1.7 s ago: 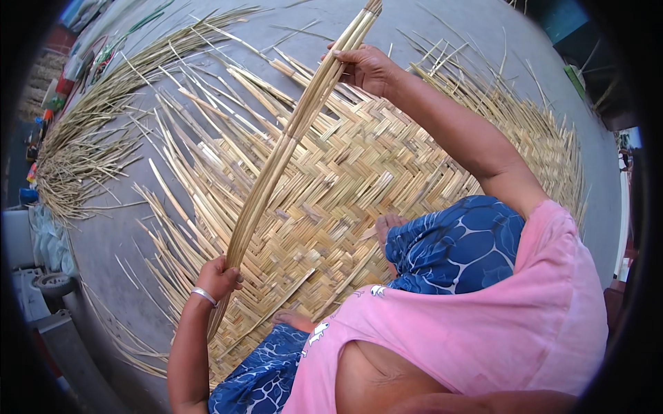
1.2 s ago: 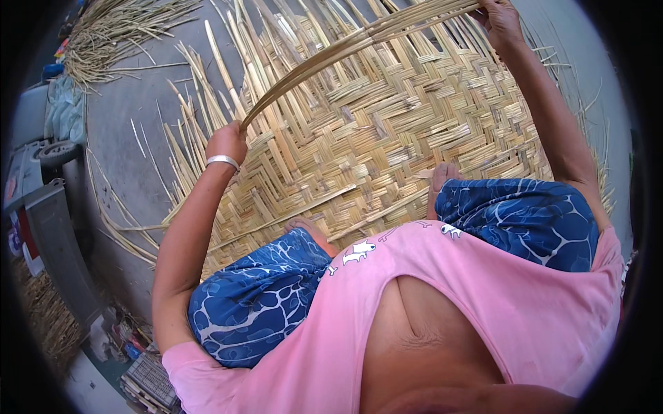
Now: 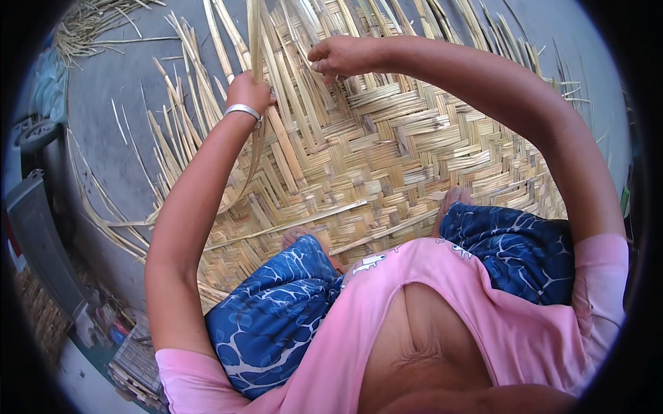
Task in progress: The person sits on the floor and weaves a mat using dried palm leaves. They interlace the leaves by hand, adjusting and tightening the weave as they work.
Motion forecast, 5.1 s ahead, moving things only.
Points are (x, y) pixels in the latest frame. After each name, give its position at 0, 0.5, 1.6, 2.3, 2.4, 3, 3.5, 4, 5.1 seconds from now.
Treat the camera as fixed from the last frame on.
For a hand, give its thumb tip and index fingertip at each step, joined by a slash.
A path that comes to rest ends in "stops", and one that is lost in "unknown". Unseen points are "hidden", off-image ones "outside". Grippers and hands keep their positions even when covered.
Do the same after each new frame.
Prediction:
long flat dried palm leaf strip: (255, 52) (254, 59) (264, 68) (293, 25) (298, 26) (339, 80) (347, 77) (336, 87) (314, 56)
left hand: (263, 84)/(264, 84) (269, 78)/(275, 76) (285, 79)/(291, 71) (288, 84)/(294, 74) (278, 89)/(284, 80) (239, 142)/(235, 147) (236, 126)/(229, 133) (250, 115)/(242, 114) (326, 73)/(316, 80)
right hand: (313, 70)/(313, 61) (304, 79)/(308, 79) (290, 48)/(299, 59) outside outside (440, 48)/(433, 50) (442, 56)/(430, 58) (444, 60)/(431, 62) (344, 16)/(354, 2)

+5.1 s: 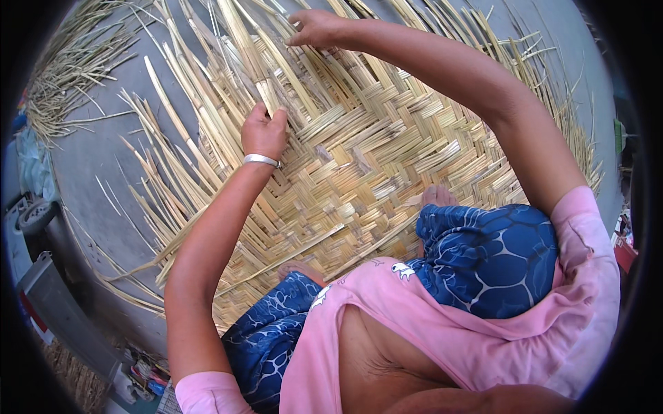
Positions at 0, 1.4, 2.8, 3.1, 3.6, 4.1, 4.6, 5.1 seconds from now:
long flat dried palm leaf strip: (267, 95) (270, 93) (303, 112) (306, 110) (305, 108) (358, 75) (347, 64) (329, 59)
left hand: (282, 109)/(276, 116) (284, 112)/(282, 112) (292, 130)/(285, 106) (293, 139)/(301, 116) (309, 135)/(316, 108) (364, 84)/(352, 70) (350, 74)/(340, 77) (340, 71)/(335, 76)
right hand: (285, 45)/(293, 25) (255, 41)/(251, 47) (360, 79)/(367, 68) (358, 81)/(365, 70) (355, 85)/(364, 75) (397, 70)/(391, 61) (369, 54)/(362, 46) (337, 30)/(335, 24)

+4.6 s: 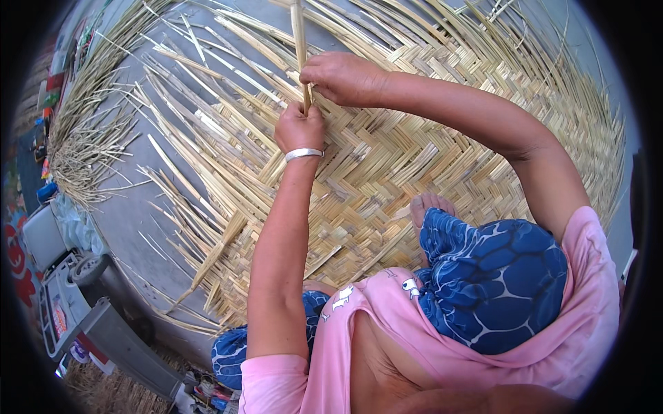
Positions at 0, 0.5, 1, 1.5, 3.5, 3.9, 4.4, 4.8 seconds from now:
long flat dried palm leaf strip: (307, 101) (292, 100) (283, 109) (282, 108) (304, 112) (305, 119) stops
left hand: (314, 108)/(308, 113) (304, 109)/(304, 113) (298, 109)/(300, 115) (299, 105)/(299, 111) (306, 119)/(295, 107) (318, 136)/(293, 120) (328, 147)/(306, 128) (321, 139)/(294, 125)
right hand: (319, 87)/(311, 82) (290, 71)/(286, 64) (285, 87)/(285, 77) (288, 85)/(285, 79) (352, 76)/(352, 70) (338, 79)/(350, 69) (344, 89)/(357, 80) (342, 89)/(354, 75)

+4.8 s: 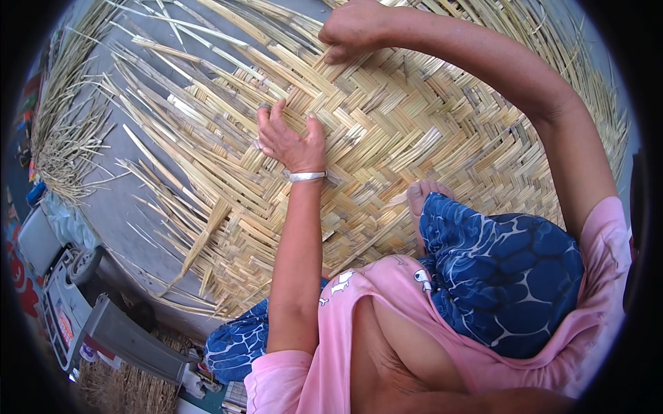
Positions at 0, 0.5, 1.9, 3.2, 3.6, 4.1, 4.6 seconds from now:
long flat dried palm leaf strip: (297, 100) (301, 88) (312, 47) (307, 48) (307, 46) (306, 46) (293, 47)
left hand: (312, 116)/(282, 102) (310, 98)/(284, 74) (322, 46)/(316, 51) (319, 47)/(318, 52) (320, 48)/(319, 53) (319, 48)/(317, 53) (310, 45)/(312, 49)
right hand: (336, 61)/(351, 45) (376, 33)/(376, 14) outside (318, 26)/(310, 23) (327, 22)/(321, 19) (322, 38)/(323, 34) (319, 28)/(322, 23)

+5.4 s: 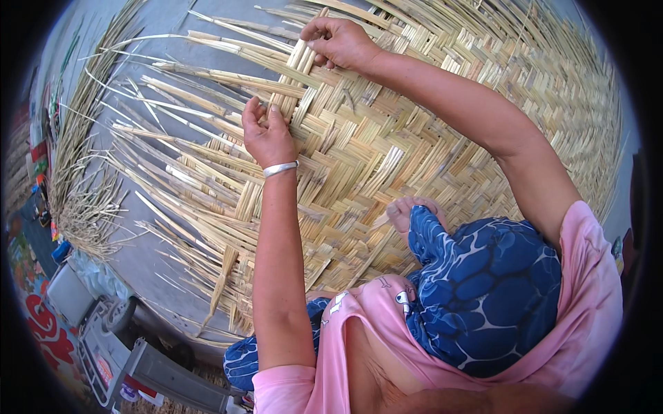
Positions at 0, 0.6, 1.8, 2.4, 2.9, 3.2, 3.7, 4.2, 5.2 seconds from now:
long flat dried palm leaf strip: (282, 103) (293, 103) (293, 87) (295, 88) (297, 46) (281, 45) (275, 49) (283, 54) (293, 90)
left hand: (272, 106)/(262, 101) (297, 118)/(285, 106) (299, 51)/(297, 51) (324, 51)/(307, 57) (308, 47)/(295, 57) (295, 48)/(288, 56) (295, 46)/(290, 55) (287, 47)/(284, 54) (321, 81)/(297, 67)
right hand: (308, 46)/(302, 40) (316, 50)/(310, 41) (306, 27)/(312, 27) (311, 15)/(310, 19) (263, 7)/(281, 17) (259, 14)/(273, 28) (256, 19)/(265, 33) (271, 19)/(274, 27) (292, 30)/(292, 25)

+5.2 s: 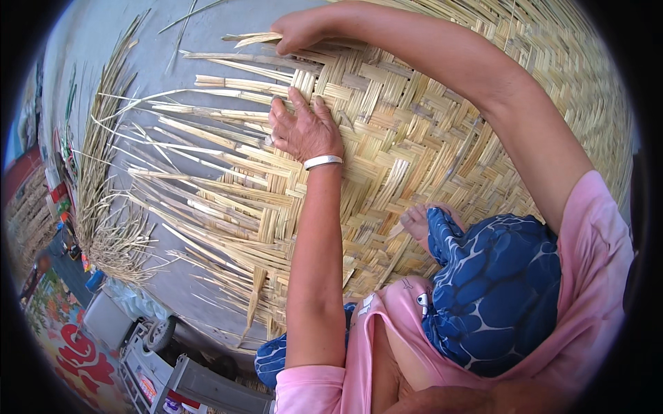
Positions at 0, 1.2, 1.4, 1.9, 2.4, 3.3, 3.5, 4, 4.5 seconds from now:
long flat dried palm leaf strip: (293, 114) (260, 279) (253, 282) (259, 295) (252, 310) (206, 401) outside (113, 343) (110, 372)
left hand: (319, 101)/(292, 91) (255, 291)/(258, 287) (247, 291)/(254, 282) (256, 277)/(260, 278) (249, 327)/(245, 321) (232, 396)/(223, 387) (228, 398)/(226, 383) (199, 339)/(206, 323) (190, 361)/(198, 347)
right hand: (279, 54)/(279, 47) (313, 141)/(286, 115) (324, 134)/(284, 111) (332, 131)/(280, 106) (335, 138)/(289, 109) (216, 412)/(195, 375) outside/(184, 397) (190, 369)/(181, 356) (200, 390)/(196, 384)

